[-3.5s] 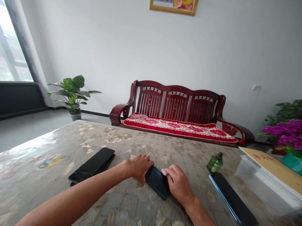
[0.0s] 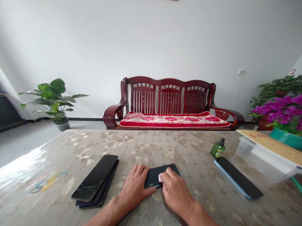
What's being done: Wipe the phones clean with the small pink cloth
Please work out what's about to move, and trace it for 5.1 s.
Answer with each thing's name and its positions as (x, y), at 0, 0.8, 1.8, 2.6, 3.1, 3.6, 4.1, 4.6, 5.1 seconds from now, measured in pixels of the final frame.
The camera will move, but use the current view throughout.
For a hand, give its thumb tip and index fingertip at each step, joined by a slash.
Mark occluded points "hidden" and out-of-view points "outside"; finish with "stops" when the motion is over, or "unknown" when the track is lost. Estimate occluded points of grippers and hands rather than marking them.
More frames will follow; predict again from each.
small pink cloth: (161, 178) (161, 176) (159, 175) (167, 166) (161, 170) (157, 175) (154, 179) (155, 178) (160, 174)
right hand: (167, 183)/(160, 182) (167, 179)/(161, 180) (163, 177)/(158, 179) (171, 168)/(167, 169) (166, 172)/(160, 173) (162, 176)/(158, 179) (159, 180)/(155, 183) (159, 180)/(156, 183) (164, 175)/(160, 178)

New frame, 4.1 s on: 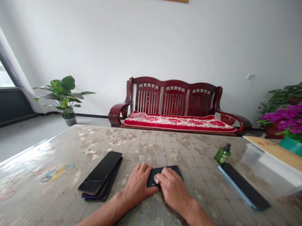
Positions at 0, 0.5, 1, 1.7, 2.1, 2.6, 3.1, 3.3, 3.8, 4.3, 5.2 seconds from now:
small pink cloth: (157, 179) (158, 178) (162, 174) (164, 174) (176, 158) (174, 163) (170, 165) (175, 163) (174, 164) (168, 167) (174, 163)
left hand: (154, 187)/(154, 172) (154, 186)/(154, 173) (154, 186)/(154, 172) (153, 184)/(152, 168) (153, 176)/(154, 169) (154, 178)/(155, 173) (154, 179)/(155, 174) (154, 178)/(155, 174) stops
right hand: (161, 180)/(157, 183) (162, 180)/(158, 183) (167, 176)/(162, 179) (170, 176)/(164, 178) (180, 161)/(175, 159) (178, 165)/(172, 164) (174, 167)/(169, 168) (179, 164)/(174, 165) (177, 165)/(172, 164) (173, 170)/(164, 163) (178, 166)/(171, 160)

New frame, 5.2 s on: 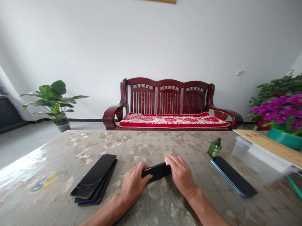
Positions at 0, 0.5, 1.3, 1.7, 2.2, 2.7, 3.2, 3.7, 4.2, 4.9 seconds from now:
dark blue smartphone: (157, 171) (158, 171) (159, 169) (160, 172) (163, 181) (166, 184) (166, 185) (166, 185) (167, 183) (165, 180)
small pink cloth: (167, 160) (171, 158) (174, 160) (173, 157) (171, 158) (168, 159) (166, 160) (164, 176) (164, 171) (163, 171)
left hand: (147, 175)/(148, 171) (146, 174)/(147, 170) (148, 174)/(149, 170) (151, 178)/(155, 163) (159, 202)/(162, 174) (163, 214)/(165, 183) (167, 213)/(165, 188) (171, 215)/(167, 189) (172, 210)/(167, 188) (168, 204)/(165, 188)
right hand: (171, 164)/(164, 158) (175, 161)/(168, 155) (174, 161)/(169, 162) (175, 158)/(169, 157) (174, 157)/(169, 157) (170, 161)/(166, 160) (169, 161)/(165, 163) (167, 177)/(165, 180) (168, 171)/(165, 176) (166, 171)/(163, 175)

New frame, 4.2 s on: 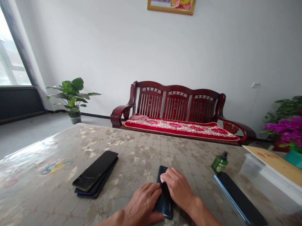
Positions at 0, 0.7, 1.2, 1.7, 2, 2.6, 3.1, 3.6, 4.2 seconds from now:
small pink cloth: (163, 178) (161, 177) (159, 181) (159, 182) (168, 169) (166, 174) (165, 174) (166, 171) (164, 174)
left hand: (166, 222)/(163, 197) (163, 214)/(161, 196) (164, 212)/(161, 200) (164, 211)/(160, 201) (163, 211)/(161, 197) (162, 211)/(161, 198) (162, 211)/(161, 197) (163, 210)/(161, 196) (164, 208)/(163, 197)
right hand: (166, 179)/(163, 183) (164, 178)/(161, 182) (162, 181)/(158, 185) (163, 182)/(159, 186) (173, 170)/(168, 174) (171, 176)/(166, 179) (170, 175)/(165, 180) (172, 173)/(165, 176) (169, 175)/(163, 178)

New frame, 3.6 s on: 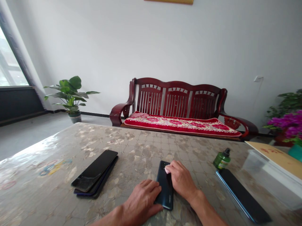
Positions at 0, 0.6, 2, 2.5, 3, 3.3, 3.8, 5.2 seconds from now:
small pink cloth: (168, 169) (165, 172) (164, 164) (161, 163) (159, 166) (163, 161) (162, 164) (163, 179)
left hand: (165, 208)/(163, 195) (166, 207)/(164, 195) (163, 207)/(169, 194) (162, 209)/(167, 194) (162, 209)/(169, 194) (162, 209)/(167, 194) (162, 210)/(168, 193) (165, 208)/(165, 202)
right hand: (173, 171)/(167, 174) (171, 173)/(165, 176) (169, 165)/(163, 167) (165, 163)/(160, 167) (163, 166)/(159, 170) (166, 162)/(161, 166) (166, 166)/(162, 169) (169, 182)/(164, 183)

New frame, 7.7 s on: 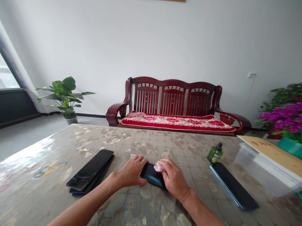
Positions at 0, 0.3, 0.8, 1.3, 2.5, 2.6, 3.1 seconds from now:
right hand: (163, 168)/(157, 166) (161, 167)/(160, 169) (158, 173)/(154, 174) (157, 172)/(153, 173) (159, 166)/(154, 167) (163, 163)/(158, 165) (164, 165)/(160, 166)

